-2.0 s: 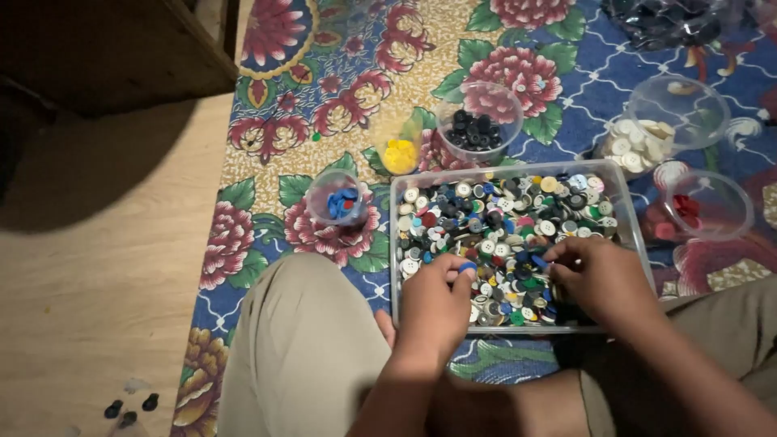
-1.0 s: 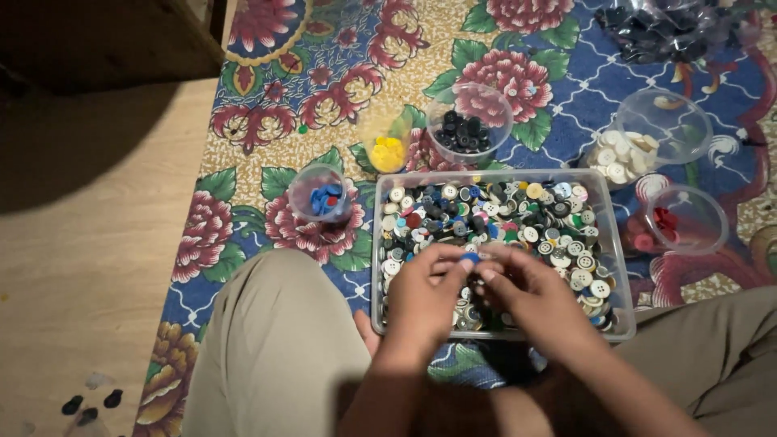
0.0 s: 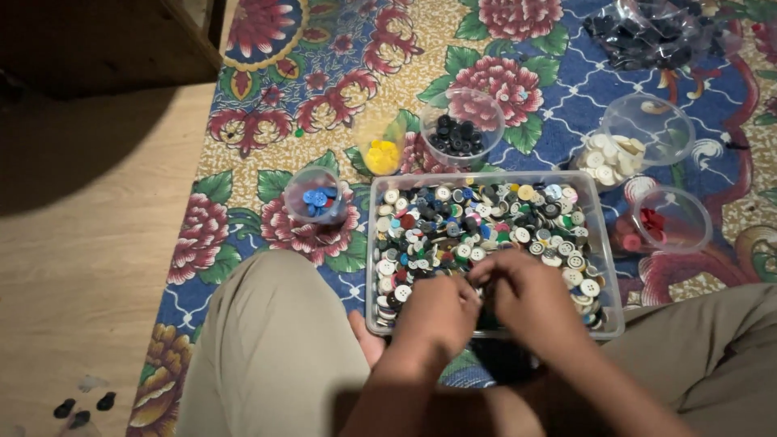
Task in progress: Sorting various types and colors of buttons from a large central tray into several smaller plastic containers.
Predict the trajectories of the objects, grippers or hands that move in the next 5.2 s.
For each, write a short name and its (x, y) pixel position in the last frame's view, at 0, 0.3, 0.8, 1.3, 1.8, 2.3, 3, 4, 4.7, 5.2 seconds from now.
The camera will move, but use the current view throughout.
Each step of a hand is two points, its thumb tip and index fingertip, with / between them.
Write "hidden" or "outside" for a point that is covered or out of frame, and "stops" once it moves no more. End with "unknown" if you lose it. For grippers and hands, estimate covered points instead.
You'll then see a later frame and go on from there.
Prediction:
off-white button: hidden hidden hidden hidden hidden hidden (474, 293) (670, 156) (663, 106) hidden
left hand: (469, 301)/(475, 307) (434, 276)/(446, 277) (417, 271)/(420, 278) (406, 290)/(414, 295) (409, 311)/(416, 298) (429, 305)/(440, 296) (460, 302)/(471, 294) (484, 300)/(479, 287) (470, 305)/(468, 283) (457, 313)/(456, 294)
right hand: (505, 281)/(473, 277) (510, 285)/(472, 258) (504, 306)/(475, 277) (457, 305)/(454, 295) (484, 308)/(482, 299) (486, 305)/(481, 297) (489, 279)/(472, 280) (718, 134)/(670, 147) (697, 127)/(671, 133) (484, 295)/(461, 265)

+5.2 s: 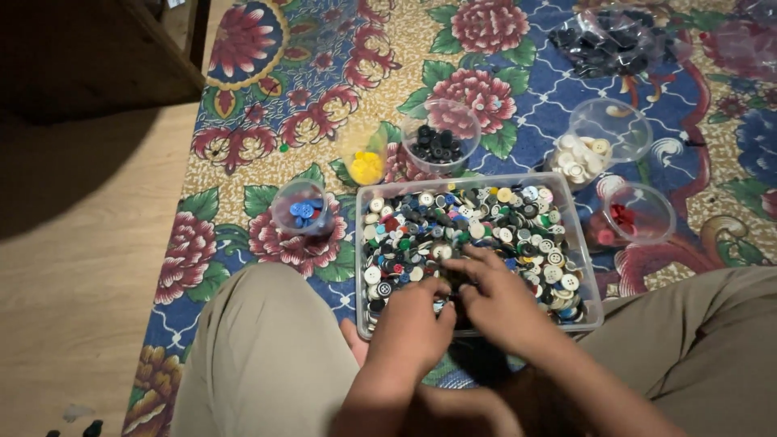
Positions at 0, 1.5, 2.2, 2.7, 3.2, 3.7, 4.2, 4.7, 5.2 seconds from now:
white button: hidden hidden (501, 279) (490, 267) (524, 234) (546, 257) (504, 256) (588, 145) hidden
left hand: (446, 311)/(444, 294) (440, 299)/(444, 266) (421, 299)/(410, 264) (430, 291)/(422, 260) (475, 287)/(479, 269) (490, 268)/(493, 260) (501, 256)/(505, 250) (486, 264)/(482, 254) (456, 278)/(451, 264)
right hand: (471, 292)/(447, 266) (462, 317)/(461, 295) (511, 285)/(514, 275) (506, 266)/(492, 251) (529, 244)/(530, 241) (546, 265)/(549, 252) (512, 251)/(499, 247) (606, 154)/(588, 153) (515, 259)/(525, 231)

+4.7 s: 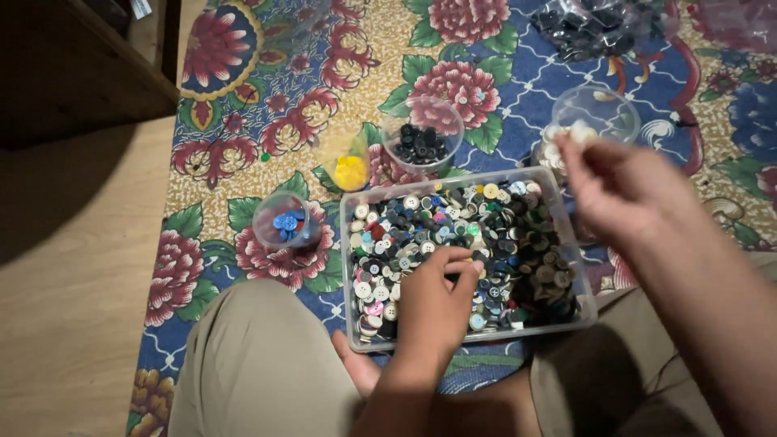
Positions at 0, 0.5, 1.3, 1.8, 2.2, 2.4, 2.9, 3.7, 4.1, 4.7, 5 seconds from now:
black button: hidden hidden hidden hidden hidden (496, 284) (566, 247) (517, 266) (464, 279) (434, 162) hidden
left hand: (473, 271)/(470, 259) (443, 287)/(438, 271) (450, 315)/(448, 336) (423, 282)/(432, 264) (442, 314)/(442, 299) (427, 316)/(430, 304) (484, 303)/(485, 287) (511, 270)/(511, 263) (459, 285)/(458, 271) (434, 275)/(429, 263) (430, 299)/(424, 275)
right hand: (595, 145)/(577, 145) (506, 260)/(517, 229) (510, 322)/(483, 328) (534, 276)/(506, 261) (481, 318)/(480, 314) (510, 295)/(509, 288) (579, 252)/(579, 253) (522, 286)/(509, 284) (475, 283)/(467, 284) (455, 156)/(452, 166) (493, 237)/(491, 231)

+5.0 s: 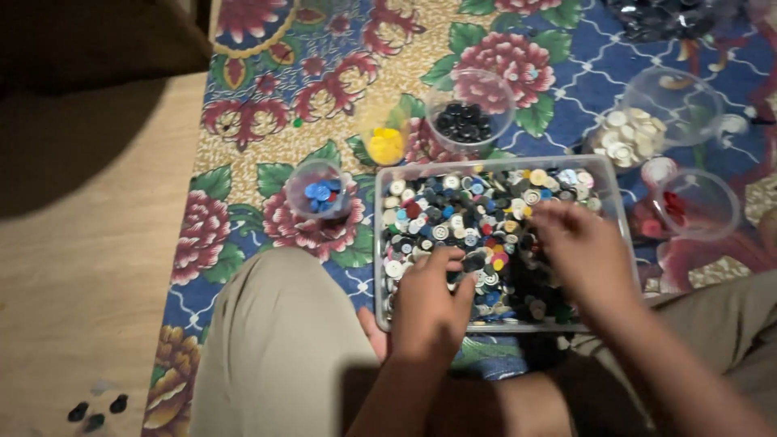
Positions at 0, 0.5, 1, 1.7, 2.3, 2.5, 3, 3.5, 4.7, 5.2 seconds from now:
small yellow button: hidden hidden (520, 291) (520, 291) (535, 297) (545, 298) (556, 287) (498, 295) (489, 290) (468, 261)
left hand: (467, 282)/(461, 257) (471, 312)/(471, 275) (463, 317)/(455, 293) (464, 329)/(456, 303) (460, 334)/(454, 309) (463, 331)/(462, 306) (554, 327)/(547, 303) (499, 304)/(495, 291) (483, 305)/(486, 296) (462, 268)/(460, 260)
right hand: (542, 224)/(537, 216) (528, 295)/(504, 264) (536, 304)/(531, 288) (529, 312)/(525, 294) (538, 311)/(537, 293) (552, 308)/(543, 296) (563, 297)/(544, 286) (511, 297)/(498, 291) (501, 296)/(492, 289) (511, 283)/(487, 276)

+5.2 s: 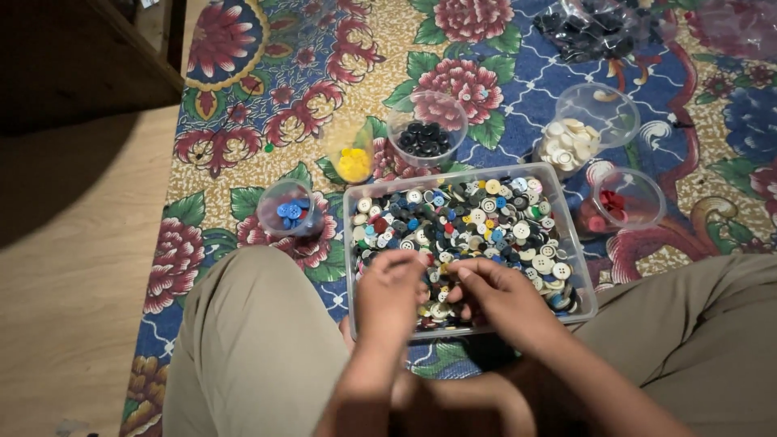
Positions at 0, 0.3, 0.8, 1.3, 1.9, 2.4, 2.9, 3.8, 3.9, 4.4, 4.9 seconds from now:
small yellow button: (424, 256) (351, 163) hidden hidden hidden hidden hidden hidden hidden hidden hidden
cream button: hidden hidden hidden hidden hidden hidden hidden (434, 271) (457, 269) (506, 240) (545, 200)
left hand: (421, 265)/(419, 259) (342, 157)/(342, 162) (394, 231)/(387, 218) (428, 288)/(438, 289) (423, 311)/(428, 295) (455, 284)/(433, 247) (372, 220)/(364, 212) (420, 277)/(431, 270) (449, 276)/(454, 268) (463, 255)/(449, 233) (433, 279)/(439, 261)
right hand: (465, 275)/(445, 272) (478, 268)/(460, 266) (494, 263)/(477, 253) (487, 291)/(481, 274) (457, 302)/(445, 277) (469, 283)/(457, 277) (475, 278)/(460, 270) (475, 287)/(467, 267) (469, 279)/(464, 262) (520, 245)/(504, 240) (559, 202)/(545, 198)

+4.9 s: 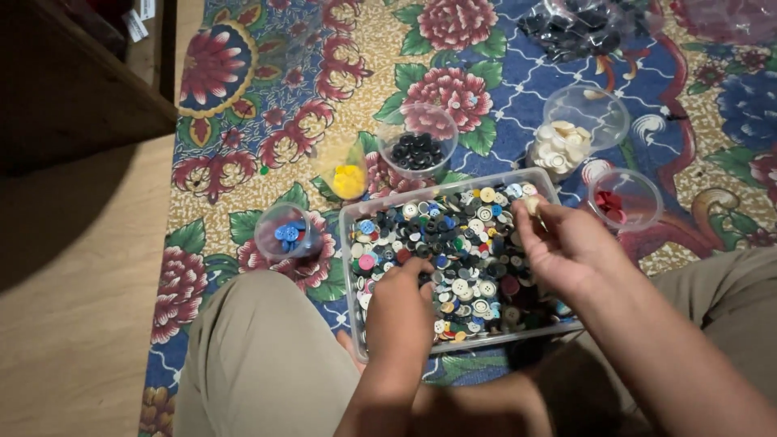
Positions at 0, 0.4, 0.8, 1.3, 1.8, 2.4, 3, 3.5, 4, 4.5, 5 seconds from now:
cream button: (533, 205) (580, 134) (576, 131) hidden hidden hidden hidden hidden hidden hidden hidden
small white button: hidden hidden hidden hidden hidden hidden hidden hidden (445, 275) (578, 147) hidden
left hand: (425, 291)/(430, 273) (424, 290)/(425, 270) (416, 290)/(398, 257) (403, 291)/(390, 255) (426, 292)/(416, 255) (422, 301)/(399, 270) (368, 300)/(367, 271) (382, 285)/(379, 281) (441, 289)/(432, 266) (441, 312)/(435, 281) (430, 308)/(424, 289)
right hand: (546, 207)/(533, 203) (598, 150)/(585, 139) (484, 277)/(486, 243) (467, 287)/(467, 262) (461, 303)/(444, 275) (463, 307)/(452, 275) (486, 307)/(477, 287) (436, 301)/(431, 282) (452, 283)/(450, 273) (607, 148)/(598, 142) (456, 298)/(448, 268)

